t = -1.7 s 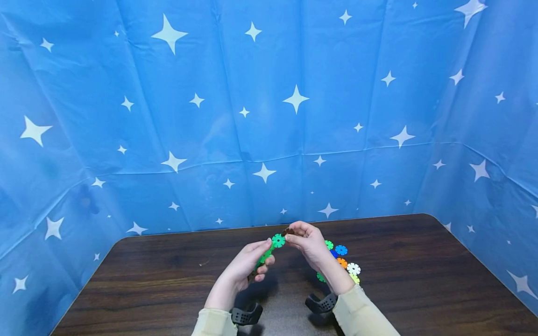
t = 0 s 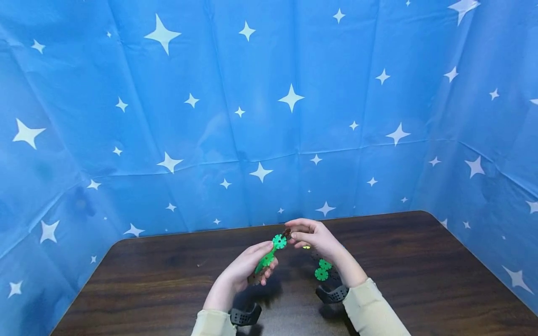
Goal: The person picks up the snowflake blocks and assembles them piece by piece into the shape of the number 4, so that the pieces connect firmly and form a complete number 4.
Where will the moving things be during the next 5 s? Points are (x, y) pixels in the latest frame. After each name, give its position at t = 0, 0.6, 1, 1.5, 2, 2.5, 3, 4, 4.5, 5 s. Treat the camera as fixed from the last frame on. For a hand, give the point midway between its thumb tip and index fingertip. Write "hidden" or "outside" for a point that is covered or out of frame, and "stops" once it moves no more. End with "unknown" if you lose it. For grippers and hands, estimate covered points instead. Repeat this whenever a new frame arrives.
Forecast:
green snowflake block: (321, 274) (321, 274) (320, 275) (322, 278) (320, 276) (304, 248) (292, 224) (292, 226) stops
right hand: (281, 225) (306, 261) (310, 267) (313, 270) (312, 266) (296, 240) (286, 216) (285, 218) stops

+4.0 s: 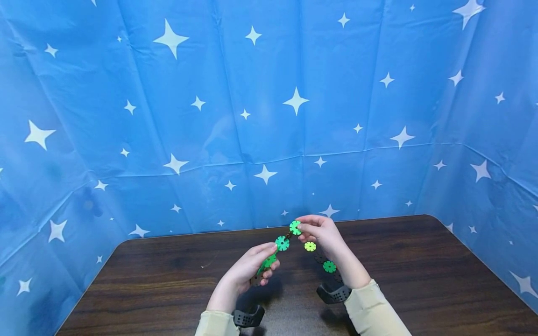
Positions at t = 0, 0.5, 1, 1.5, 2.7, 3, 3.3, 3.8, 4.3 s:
green and brown snowflake block chain: (270, 260) (270, 262) (270, 262) (270, 262) (269, 260) (270, 261) (270, 261) (267, 249) (262, 217)
green snowflake block: (296, 228) (294, 229) (295, 230) (294, 232) (293, 233) (298, 233) (300, 239) (301, 237) (293, 231)
left hand: (274, 242) (273, 244) (272, 245) (273, 245) (275, 243) (274, 239) (268, 233) (253, 223) (245, 214)
right hand: (289, 219) (288, 222) (287, 223) (287, 225) (287, 226) (290, 226) (291, 231) (291, 230) (286, 224)

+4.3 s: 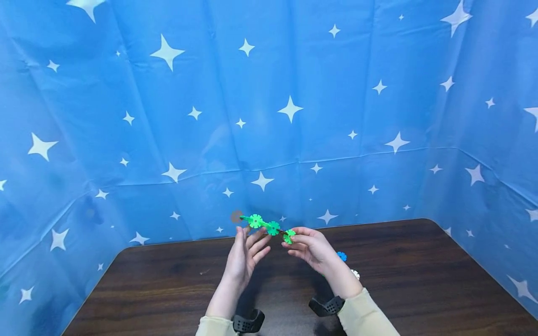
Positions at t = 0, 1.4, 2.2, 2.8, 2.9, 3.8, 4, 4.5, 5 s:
green and brown snowflake block chain: (259, 223) (253, 228) (249, 229) (248, 229) (247, 229) (243, 229) (243, 228) (246, 230) (249, 231)
brown snowflake block: (282, 232) (257, 253) (252, 254) (250, 254) (249, 254) (246, 253) (246, 253) (248, 254) (251, 255)
green snowflake block: (289, 236) (257, 263) (253, 263) (251, 264) (250, 263) (247, 262) (247, 263) (249, 264) (252, 266)
yellow snowflake block: hidden (350, 287) (350, 287) (350, 287) (350, 287) (350, 287) (350, 287) (334, 272) (287, 248)
right hand: (282, 229) (254, 257) (286, 247) (329, 269) (333, 271) (338, 280) (338, 279) (323, 260) (280, 238)

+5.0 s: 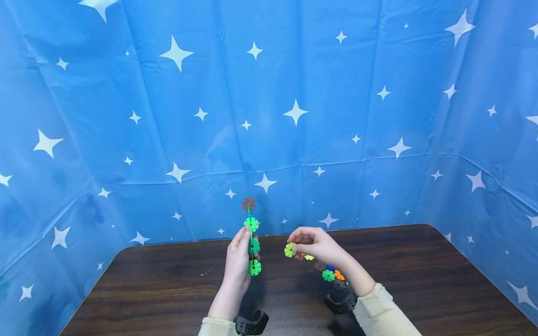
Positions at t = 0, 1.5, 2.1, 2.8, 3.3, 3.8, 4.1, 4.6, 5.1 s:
yellow snowflake block: (291, 250) (261, 257) (258, 259) (257, 261) (259, 258) stops
right hand: (283, 240) (258, 245) (254, 245) (253, 247) (272, 242) (323, 258) (339, 271) (340, 275) (339, 275)

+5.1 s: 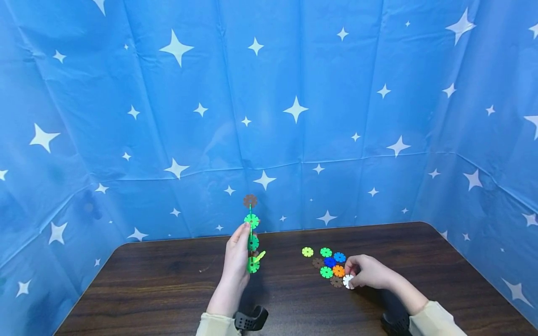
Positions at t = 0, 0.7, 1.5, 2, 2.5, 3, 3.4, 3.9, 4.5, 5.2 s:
white snowflake block: (348, 281) (295, 245) (272, 244) (270, 247) (268, 250) stops
right hand: (337, 272) (288, 237) (267, 235) (265, 238) (263, 240) (260, 242) (261, 242) (260, 242) (278, 233) (327, 245)

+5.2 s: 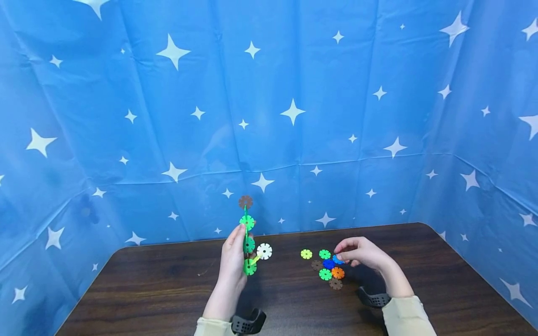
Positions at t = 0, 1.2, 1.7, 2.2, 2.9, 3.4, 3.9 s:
orange snowflake block: (338, 273) (338, 272) (340, 269) (320, 246) (284, 241) (279, 244) (277, 247)
right hand: (325, 247) (328, 266) (329, 259) (310, 239) (278, 234) (273, 237) (270, 240)

